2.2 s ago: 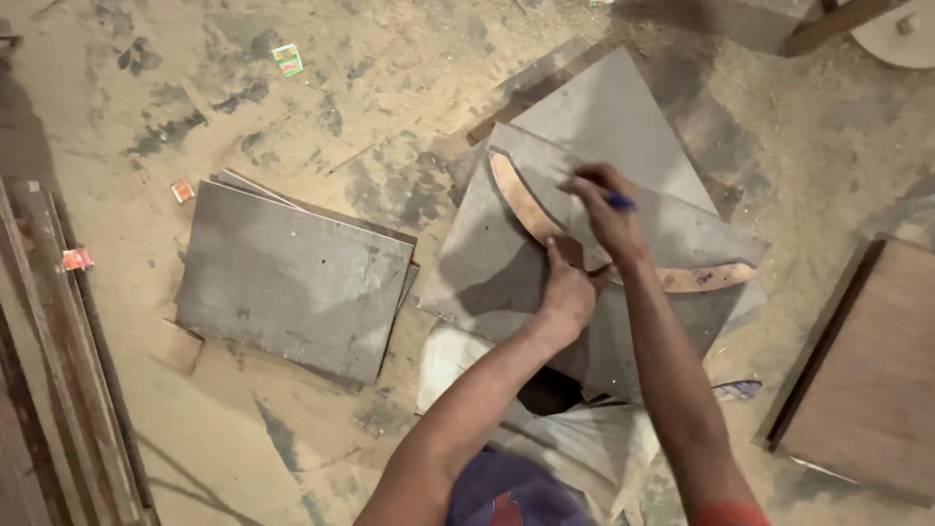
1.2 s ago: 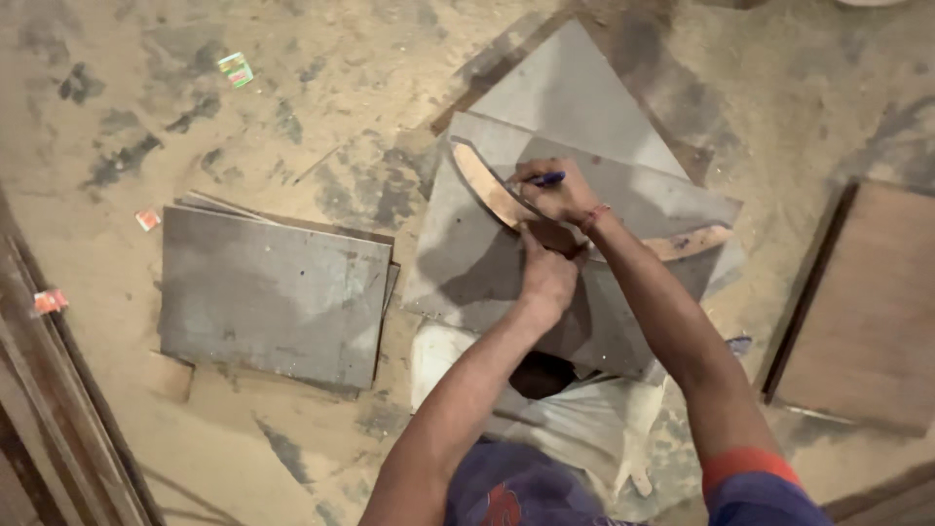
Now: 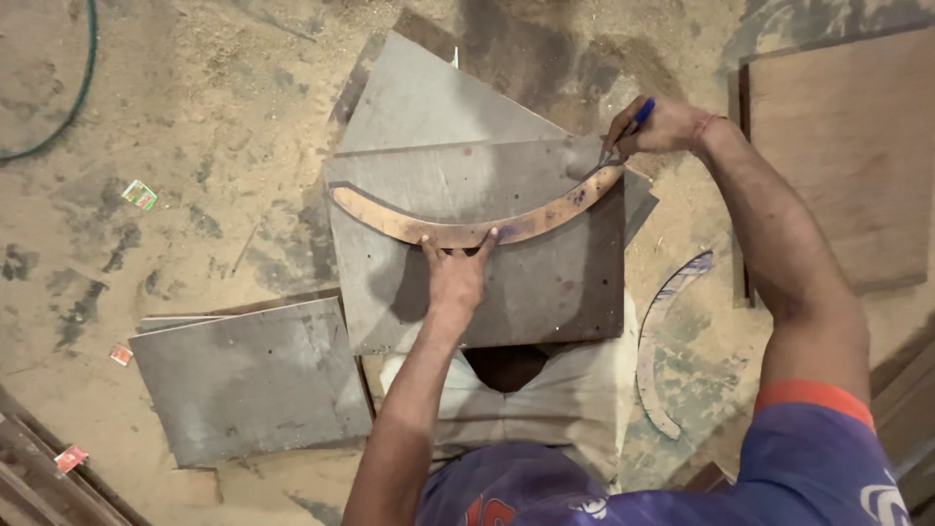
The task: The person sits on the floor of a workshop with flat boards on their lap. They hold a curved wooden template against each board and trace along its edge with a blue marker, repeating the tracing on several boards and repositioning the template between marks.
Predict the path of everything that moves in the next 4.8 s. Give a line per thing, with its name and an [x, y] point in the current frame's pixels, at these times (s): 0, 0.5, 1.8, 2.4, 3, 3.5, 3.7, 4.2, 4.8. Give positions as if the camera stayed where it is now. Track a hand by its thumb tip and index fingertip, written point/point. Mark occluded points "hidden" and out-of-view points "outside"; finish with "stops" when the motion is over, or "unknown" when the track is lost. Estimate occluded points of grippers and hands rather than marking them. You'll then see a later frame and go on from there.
curved wooden template: [470, 235] [486, 231] [487, 225] [490, 233] [488, 231] [477, 231] [477, 231] [477, 230] [477, 240]
blue marker: [633, 126] [706, 189] [343, 264] [462, 264] [566, 264] [650, 207] [650, 202] [544, 265] [622, 203]
left hand: [474, 275]/[496, 227] [476, 256]/[497, 225] [534, 240]/[496, 220] [527, 239]/[492, 236] [518, 239]/[496, 226] [514, 246]/[494, 226] [511, 248]/[492, 230] [511, 246]/[495, 231] [401, 208]/[357, 173]
right hand: [621, 154]/[605, 149] [663, 197]/[657, 196] [317, 236]/[300, 211] [419, 277]/[417, 256] [545, 245]/[547, 239] [637, 183]/[637, 174] [636, 178]/[634, 171] [536, 245]/[537, 236] [600, 177]/[637, 148]

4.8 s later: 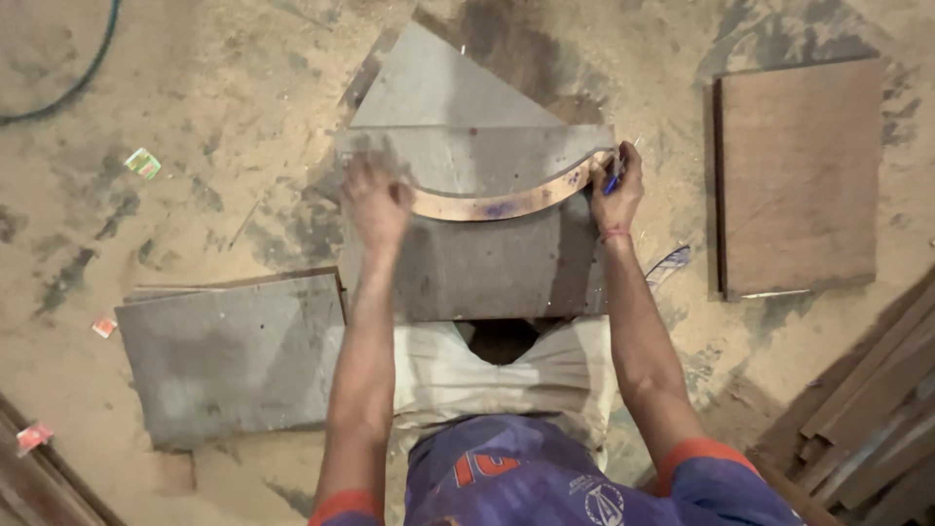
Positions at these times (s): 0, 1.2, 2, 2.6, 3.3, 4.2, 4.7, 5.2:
curved wooden template: [479, 209] [478, 243] [480, 245] [485, 241] stops
blue marker: [614, 180] [610, 221] [608, 227] [611, 222] [610, 220] [607, 223] [606, 220] [606, 215]
left hand: [408, 177]/[370, 139] [385, 213]/[336, 186] [380, 220]/[338, 194] [387, 213]/[342, 186] [390, 209]/[342, 180] [385, 212]/[339, 184] [386, 209]/[341, 182] [506, 269]/[484, 234]
right hand: [594, 155]/[628, 129] [590, 203]/[619, 178] [589, 209]/[619, 188] [593, 206]/[618, 185] [590, 202]/[617, 183] [583, 204]/[616, 181] [580, 203]/[614, 179] [579, 197]/[613, 175]

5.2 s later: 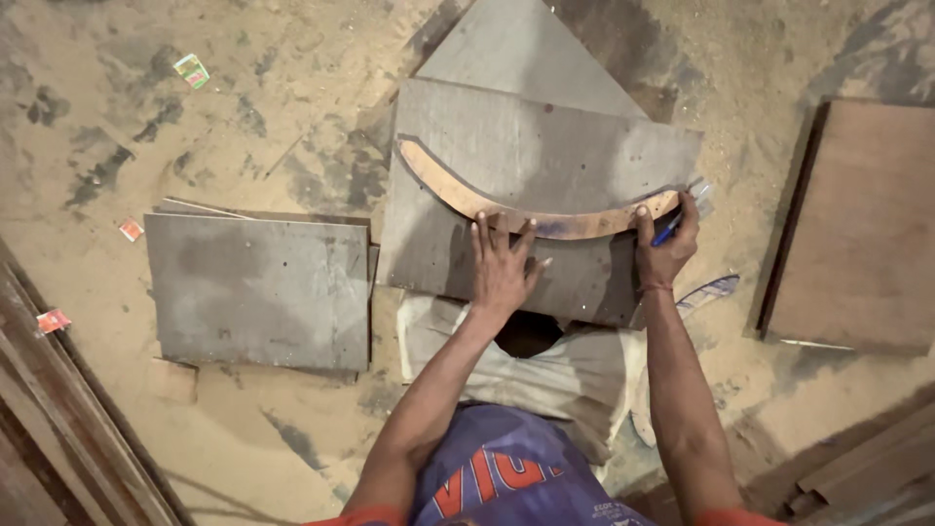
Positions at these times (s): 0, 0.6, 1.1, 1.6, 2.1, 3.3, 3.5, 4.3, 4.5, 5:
blue marker: [668, 229] [621, 237] [430, 110] [468, 143] [577, 198] [756, 255] [612, 319] [384, 203] [377, 197] [451, 260]
left hand: [546, 263]/[532, 221] [543, 270]/[537, 219] [539, 236]/[546, 215] [529, 245]/[543, 216] [514, 257]/[534, 220] [509, 257]/[530, 223] [525, 241]/[534, 211] [582, 246]/[543, 214] [578, 246]/[542, 215] [573, 240]/[539, 225]
right hand: [643, 204]/[687, 187] [611, 208]/[614, 189] [399, 119]/[396, 114] [444, 151]/[434, 145] [561, 210]/[559, 203] [710, 239]/[704, 240] [580, 301]/[580, 294] [367, 170]/[365, 140] [358, 162]/[359, 133] [436, 234]/[443, 212]

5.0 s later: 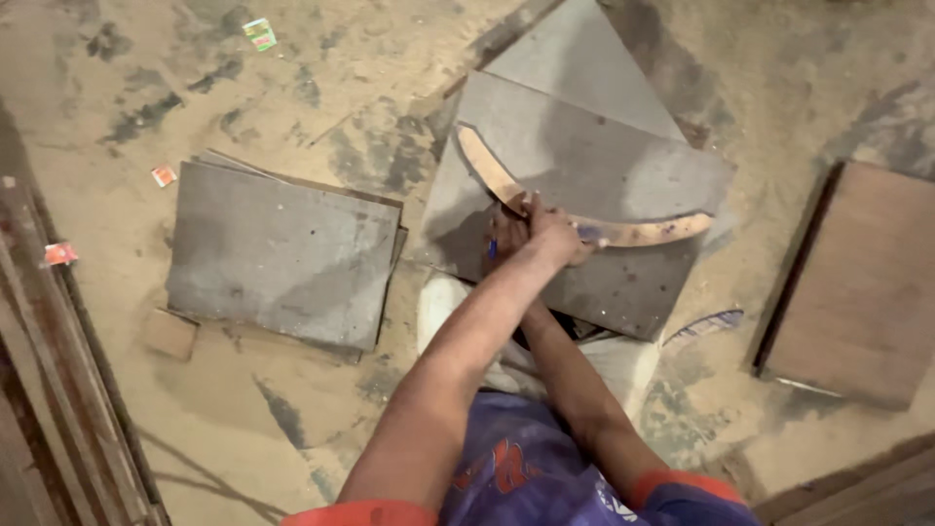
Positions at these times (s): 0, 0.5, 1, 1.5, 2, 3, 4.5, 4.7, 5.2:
curved wooden template: [567, 228] [567, 229] [556, 225] [558, 226] [564, 226] [558, 257] stops
blue marker: [492, 245] [605, 281] [725, 274] [677, 280] [607, 296] [684, 282] stops
left hand: [603, 249]/[569, 232] [590, 244]/[568, 224] [580, 251]/[559, 224] [581, 248]/[563, 223] [588, 245]/[568, 219] [478, 184]/[450, 140] [477, 202]/[443, 151] stops
right hand: [482, 218]/[492, 199] [591, 257]/[597, 249] [726, 240]/[728, 232] [678, 252]/[679, 248] [606, 264]/[609, 254] [681, 248]/[712, 240] [668, 256]/[706, 246] [668, 256]/[707, 246] [658, 252]/[707, 242]

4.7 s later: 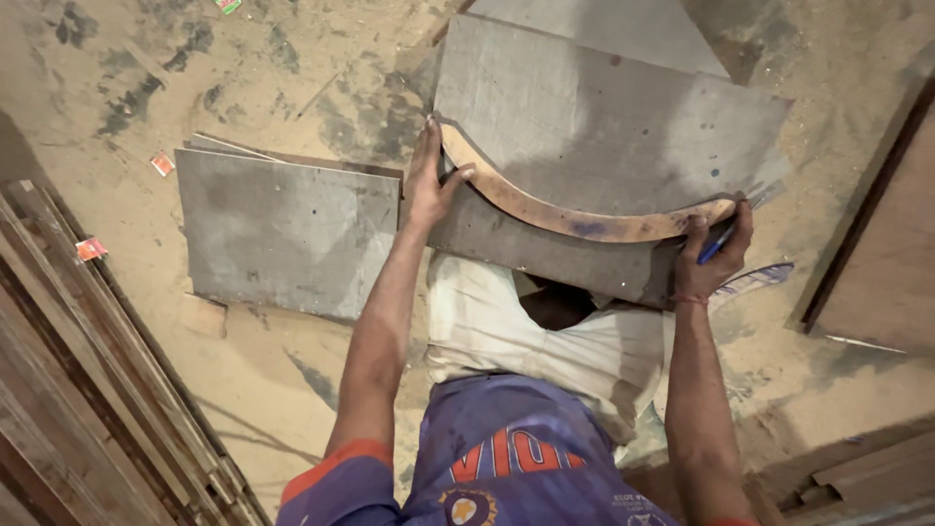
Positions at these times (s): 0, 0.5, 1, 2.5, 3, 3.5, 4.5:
blue marker: [714, 244] [714, 243] [713, 243] [702, 240] [486, 99] [479, 102] [680, 194]
left hand: [480, 164]/[432, 108] [477, 165]/[432, 105] [478, 162]/[431, 106] [574, 272]/[575, 213] [579, 268]/[581, 216] [579, 262]/[579, 225] [575, 273]/[568, 216]
right hand: [701, 212]/[749, 197] [689, 209]/[749, 194] [686, 211]/[749, 196] [691, 197]/[717, 178] [455, 106]/[447, 98] [455, 110]/[444, 106] [664, 210]/[659, 205]

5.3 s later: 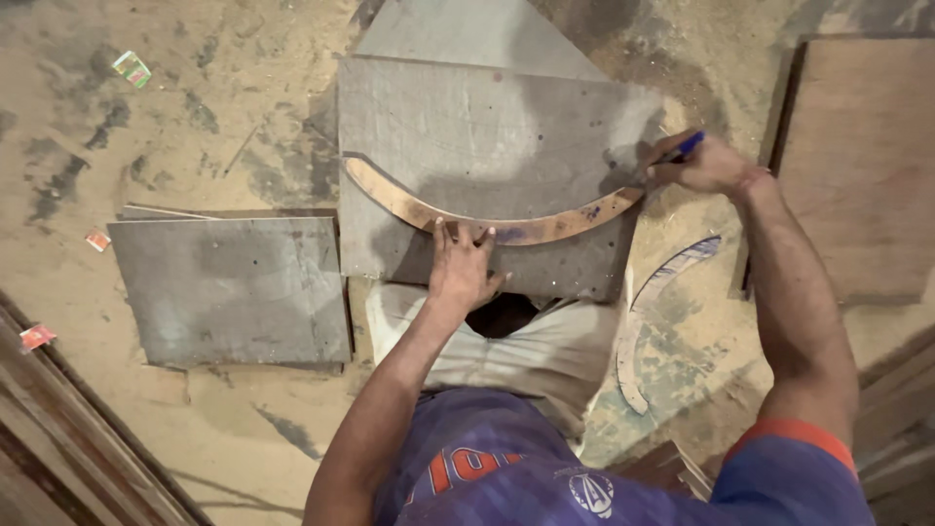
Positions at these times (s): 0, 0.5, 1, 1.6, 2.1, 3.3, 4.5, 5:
curved wooden template: [491, 232] [494, 229] [494, 225] [500, 223] [503, 222] [487, 218] [484, 234] [486, 258]
blue marker: [679, 149] [681, 254] [379, 277] [332, 217] [400, 266] [662, 236] [633, 223] [625, 255]
left hand: [507, 277]/[489, 226] [513, 262]/[489, 220] [532, 249]/[502, 224] [543, 250]/[506, 224] [543, 242]/[509, 222] [490, 263]/[487, 221] [400, 185]/[344, 132] [398, 214]/[340, 160]
right hand: [655, 175]/[647, 168] [635, 260]/[625, 254] [364, 250]/[350, 223] [319, 195]/[311, 158] [393, 244]/[390, 219] [653, 203]/[652, 192] [610, 191]/[659, 163] [605, 219]/[644, 196]

